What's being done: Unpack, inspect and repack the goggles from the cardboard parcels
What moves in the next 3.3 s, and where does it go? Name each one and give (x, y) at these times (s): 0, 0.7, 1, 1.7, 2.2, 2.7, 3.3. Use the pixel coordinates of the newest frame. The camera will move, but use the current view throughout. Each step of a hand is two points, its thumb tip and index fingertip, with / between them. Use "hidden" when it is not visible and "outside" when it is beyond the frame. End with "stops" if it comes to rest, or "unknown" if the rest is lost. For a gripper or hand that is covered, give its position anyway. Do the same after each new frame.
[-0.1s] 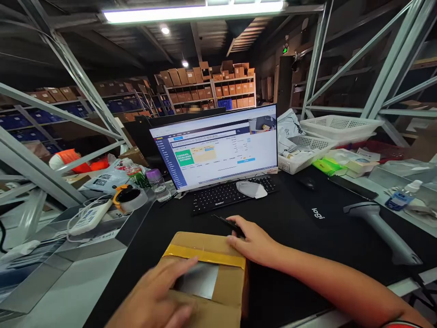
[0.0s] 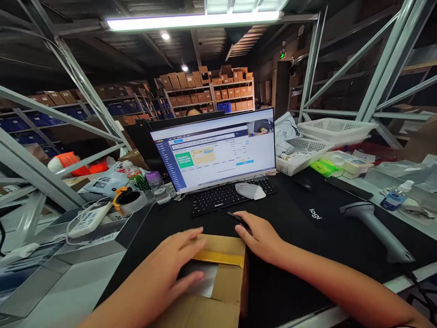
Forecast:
brown cardboard parcel with yellow tape: (207, 282) (214, 269) (216, 267) (211, 267) (204, 272) (217, 275) (212, 266)
black utility knife: (240, 220) (265, 219) (274, 219) (251, 236) (251, 234) (254, 242) (257, 253)
left hand: (195, 272)/(207, 243) (206, 248)/(214, 233) (209, 246)/(214, 233) (213, 236)/(215, 231) (216, 230)/(216, 232) (220, 274)/(224, 232) (229, 247)/(226, 233)
right hand: (238, 228)/(232, 217) (278, 213)/(265, 209) (272, 222)/(264, 217) (236, 263)/(241, 224) (239, 257)/(242, 225) (264, 236)/(254, 232) (267, 254)/(260, 246)

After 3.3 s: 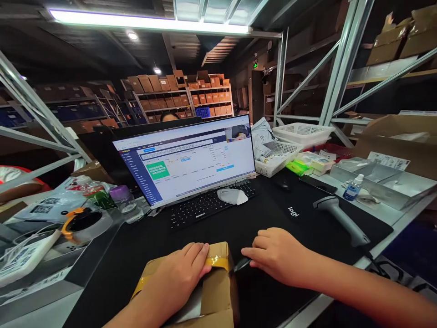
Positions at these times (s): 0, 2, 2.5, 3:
brown cardboard parcel with yellow tape: (193, 290) (149, 323) hidden hidden
black utility knife: (242, 264) outside hidden hidden
left hand: (211, 264)/(208, 247) (112, 318)/(96, 292) unknown
right hand: (252, 263)/(245, 255) outside (241, 218)/(244, 228) (251, 190)/(251, 186)

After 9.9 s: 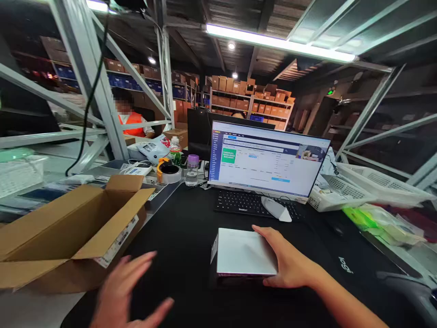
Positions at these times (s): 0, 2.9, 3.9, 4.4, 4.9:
silver box sleeve with goggles print: (244, 257) (245, 241) (231, 247) (205, 248) (187, 247)
silver inner box tray: hidden hidden (299, 253) (289, 254) (273, 241)
left hand: (165, 299)/(147, 255) (226, 244)/(218, 212) (213, 257)/(218, 218) (183, 259)/(184, 219) (173, 261)/(154, 227)
right hand: (268, 287)/(254, 230) (293, 270)/(280, 216) (316, 280)/(306, 229) (323, 279)/(311, 232) (293, 261)/(292, 226)

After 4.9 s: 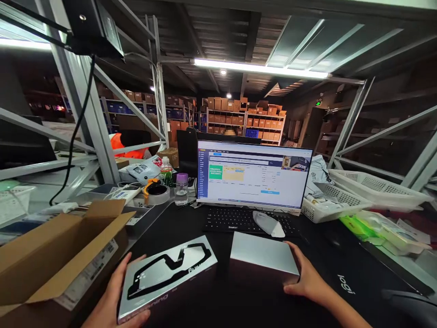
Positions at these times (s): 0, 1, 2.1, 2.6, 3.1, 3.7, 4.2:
silver box sleeve with goggles print: (167, 278) (162, 227) hidden hidden (146, 240) stops
silver inner box tray: (264, 262) hidden (240, 299) stops
white instruction card: hidden (275, 263) (275, 263) (279, 250) (242, 292) (234, 261) (246, 251)
left hand: (144, 298)/(128, 258) (170, 233)/(150, 220) unknown

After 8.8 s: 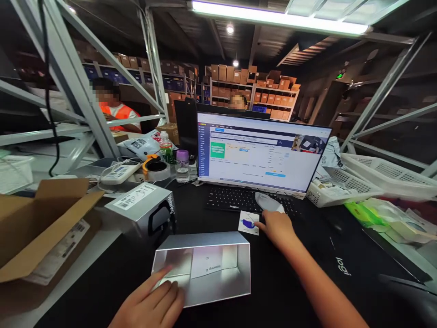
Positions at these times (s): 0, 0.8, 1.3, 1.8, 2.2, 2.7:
silver inner box tray: (203, 268) (212, 257) (229, 235) (236, 228) (210, 230) hidden
black goggles pouch: hidden hidden hidden hidden (275, 232) (228, 239)
small white packet with purple piece: (249, 223) (250, 208) (239, 222) (228, 235) hidden hidden
left hand: (170, 304)/(186, 301) (190, 277)/(192, 288) (215, 250)/(210, 259) (229, 256)/(229, 225) (248, 264)/(261, 217) (221, 211)/(221, 208)
right hand: (257, 223)/(263, 220) (260, 206)/(263, 198) (280, 242)/(270, 211) unknown

